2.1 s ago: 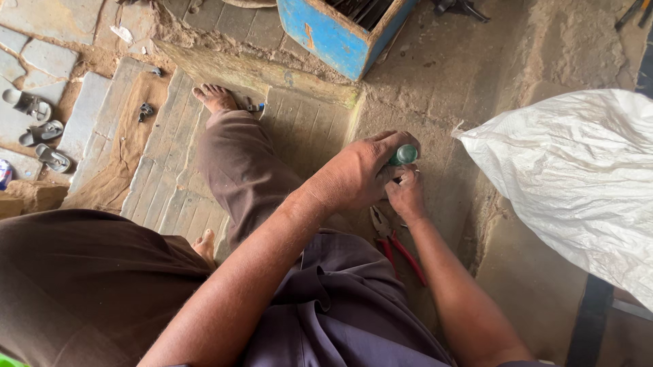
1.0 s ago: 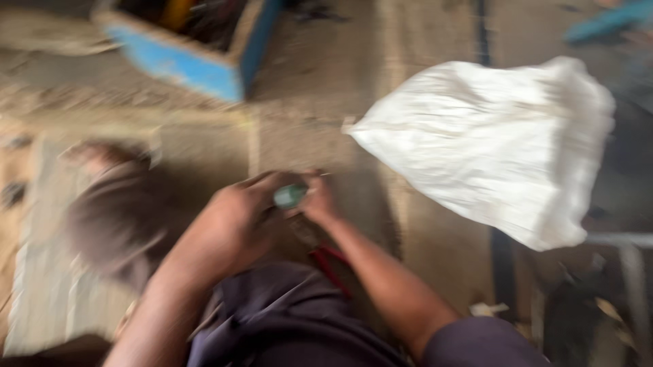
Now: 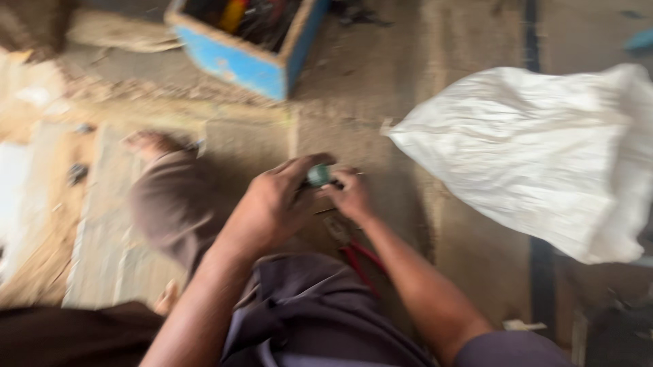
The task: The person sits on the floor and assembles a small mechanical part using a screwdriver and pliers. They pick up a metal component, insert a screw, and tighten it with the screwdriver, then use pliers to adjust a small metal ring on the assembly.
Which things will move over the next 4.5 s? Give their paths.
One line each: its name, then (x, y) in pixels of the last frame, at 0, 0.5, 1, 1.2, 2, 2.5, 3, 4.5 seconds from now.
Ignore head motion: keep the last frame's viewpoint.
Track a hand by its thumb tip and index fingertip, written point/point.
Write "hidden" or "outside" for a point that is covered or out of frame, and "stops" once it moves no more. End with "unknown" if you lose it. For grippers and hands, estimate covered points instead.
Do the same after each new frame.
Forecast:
green-handled screwdriver: (318, 175) (314, 176) (322, 170) (316, 166) (334, 143) (337, 141) (336, 141) (315, 160)
red-handled pliers: (350, 248) (350, 248) (350, 248) (350, 248) (337, 241) (410, 187) (370, 112) (347, 169)
left hand: (314, 196)/(326, 157) (314, 193)/(322, 161) (313, 193)/(326, 154) (314, 189)/(320, 153) (326, 168)/(327, 125) (337, 160)/(333, 127) (336, 161)/(329, 130) (321, 190)/(309, 145)
right hand: (320, 188)/(328, 177) (325, 195)/(331, 187) (325, 193)/(334, 186) (323, 192)/(329, 182) (327, 255)/(330, 226) (397, 187)/(387, 158) (380, 178)/(374, 123) (328, 191)/(327, 175)

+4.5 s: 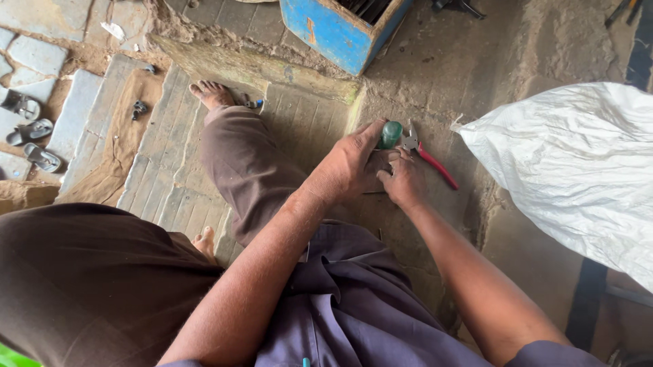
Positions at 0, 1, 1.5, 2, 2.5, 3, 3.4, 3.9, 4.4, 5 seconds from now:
green-handled screwdriver: (390, 136) (419, 135) (423, 135) (416, 142) (414, 142) (400, 149) (369, 138) (289, 127) (288, 130) (300, 141)
red-handled pliers: (420, 152) (411, 172) (510, 105) (593, 154) (524, 137) (481, 127) (446, 195) (440, 188) stops
left hand: (387, 167)/(389, 118) (407, 160)/(416, 128) (419, 158)/(425, 126) (410, 164)/(415, 133) (406, 163)/(412, 129) (399, 168)/(405, 133) (376, 156)/(374, 145) (290, 117)/(290, 117) (288, 122)/(289, 120) (292, 122)/(301, 131)
right hand: (379, 173)/(383, 157) (399, 186)/(428, 151) (506, 150)/(500, 110) (496, 174)/(528, 116) (471, 192)/(491, 133) (455, 171)/(481, 134) (437, 222)/(464, 196) (421, 225)/(427, 218) (472, 183)/(482, 168) (470, 163)/(468, 154)

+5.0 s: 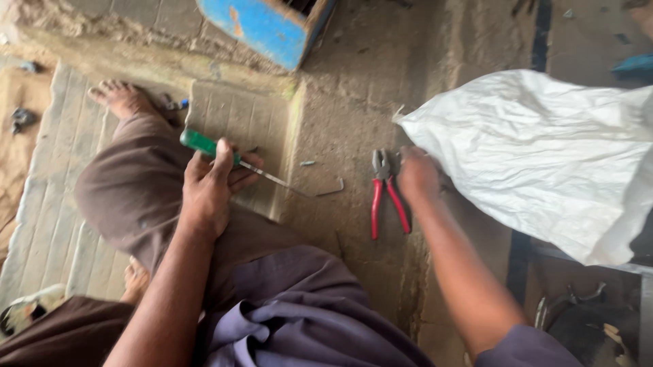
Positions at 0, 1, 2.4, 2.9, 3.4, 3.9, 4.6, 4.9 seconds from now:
green-handled screwdriver: (237, 160) (155, 122) (147, 126) (94, 147) (100, 150) (102, 149) (94, 139) (99, 136)
small hex key: (331, 191) (331, 191) (331, 191) (331, 191) (344, 185) (344, 176) (343, 165) (343, 165)
short silver pivot pin: (307, 163) (307, 163) (307, 163) (307, 163) (307, 163) (293, 177) hidden hidden
left hand: (224, 142)/(236, 148) (132, 118)/(156, 118) (116, 117)/(132, 118) (59, 140)/(77, 135) (65, 143)/(83, 140) (71, 140)/(91, 136) (67, 134)/(88, 124) (68, 129)/(91, 118)

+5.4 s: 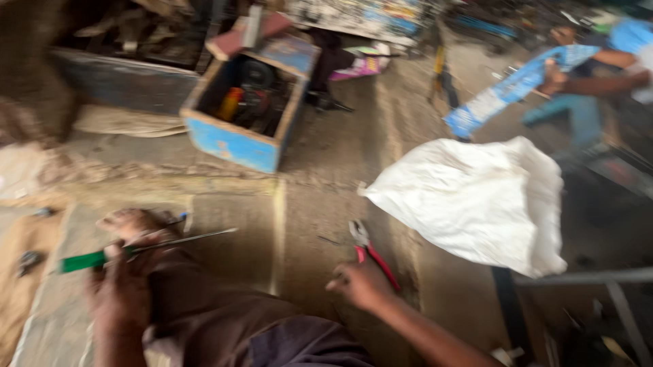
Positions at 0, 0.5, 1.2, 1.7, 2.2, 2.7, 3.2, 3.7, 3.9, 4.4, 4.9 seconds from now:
green-handled screwdriver: (131, 252) (137, 254) (142, 254) (141, 257) (135, 255) (126, 258) (122, 260) (111, 264) (116, 262) stops
long blue plastic packet: (515, 90) (515, 90) (471, 133) (445, 142) (327, 186) (337, 205) (348, 209) (342, 234) (353, 252) (360, 230) (333, 259)
large hex key: (344, 304) (343, 295) (340, 279) stops
left hand: (115, 247)/(130, 241) (118, 251)/(129, 245) (121, 252)/(131, 246) (121, 256)/(130, 247) (118, 251)/(129, 244) (110, 251)/(119, 244) (105, 254)/(119, 246) (97, 256)/(112, 248) (99, 255)/(115, 248) stops
right hand: (336, 288)/(342, 279) (341, 303)/(339, 282) (437, 140)/(456, 131) (419, 147)/(426, 136) (355, 221)/(340, 211) (359, 247)/(370, 257) (390, 220)/(394, 219) (386, 247)/(377, 232) (388, 268)/(378, 251) (364, 229)/(367, 219) (342, 280)/(348, 264)

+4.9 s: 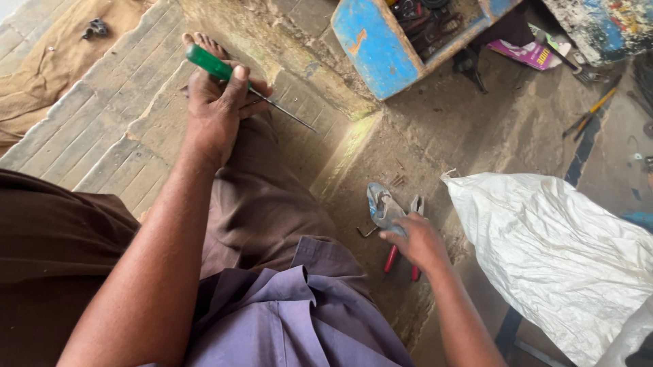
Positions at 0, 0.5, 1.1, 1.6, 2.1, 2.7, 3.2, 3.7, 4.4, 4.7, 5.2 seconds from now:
green-handled screwdriver: (243, 83) (247, 82) (263, 85) (269, 89) (272, 90) (265, 86) (267, 89) (263, 90) (276, 91) (291, 86) (305, 82)
long blue plastic packet: (387, 211) (397, 222) (397, 225) (410, 239) (406, 240) (395, 252) (395, 252) (395, 247) (441, 221) (631, 169) outside
left hand: (240, 66)/(243, 67) (240, 66)/(246, 66) (249, 69)/(257, 69) (250, 71)/(255, 69) (250, 72)/(256, 73) (248, 72)/(254, 72) (252, 71)/(260, 70) (248, 74)/(255, 74) (255, 71)/(260, 70) (260, 67)/(266, 67) (260, 66)/(264, 66)
right hand: (385, 233)/(396, 223) (408, 184)/(411, 169) (398, 207)/(403, 201) (439, 205)/(438, 203) (408, 199)/(418, 192) (412, 187)/(401, 167) (406, 188)/(408, 183) (417, 215)/(414, 198) (488, 191)/(492, 187) outside outside

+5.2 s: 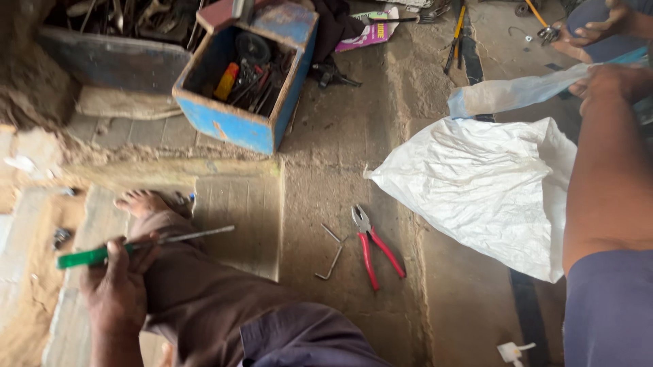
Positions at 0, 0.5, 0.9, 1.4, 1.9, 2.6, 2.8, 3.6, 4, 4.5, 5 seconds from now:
green-handled screwdriver: (133, 248) (143, 237) (143, 244) (132, 255) (131, 248) (138, 247) (135, 253) (394, 296) stops
long blue plastic packet: (531, 90) (471, 119) stops
grey metal brake lever assembly: (332, 74) (332, 74) (332, 74) (332, 74) (332, 74) (332, 74) (345, 94) (358, 204) (307, 242) (277, 247) (266, 242)
small hex key: (332, 233) (332, 233) (332, 233) (342, 241) (334, 268) (340, 241) stops
large hex key: (331, 265) (331, 265) (331, 265) (331, 265) (337, 271) (349, 246) stops
left hand: (112, 246)/(122, 239) (125, 232)/(136, 227) (125, 241)/(134, 235) (109, 257)/(121, 248) (109, 249)/(120, 239) (120, 241)/(131, 233) (120, 239)/(128, 233) (291, 231)/(300, 227) (279, 253)/(291, 238) (267, 256)/(268, 247) (231, 239)/(257, 244)
right hand: (611, 62)/(604, 64) (576, 89)/(586, 89) (502, 116)/(504, 105) (335, 246)/(342, 241) (342, 273)/(340, 264) (327, 134)/(338, 128) (328, 110)/(337, 99) (377, 206)/(370, 204) (332, 238)/(322, 241) (333, 231)/(328, 229) (373, 268)/(385, 260)

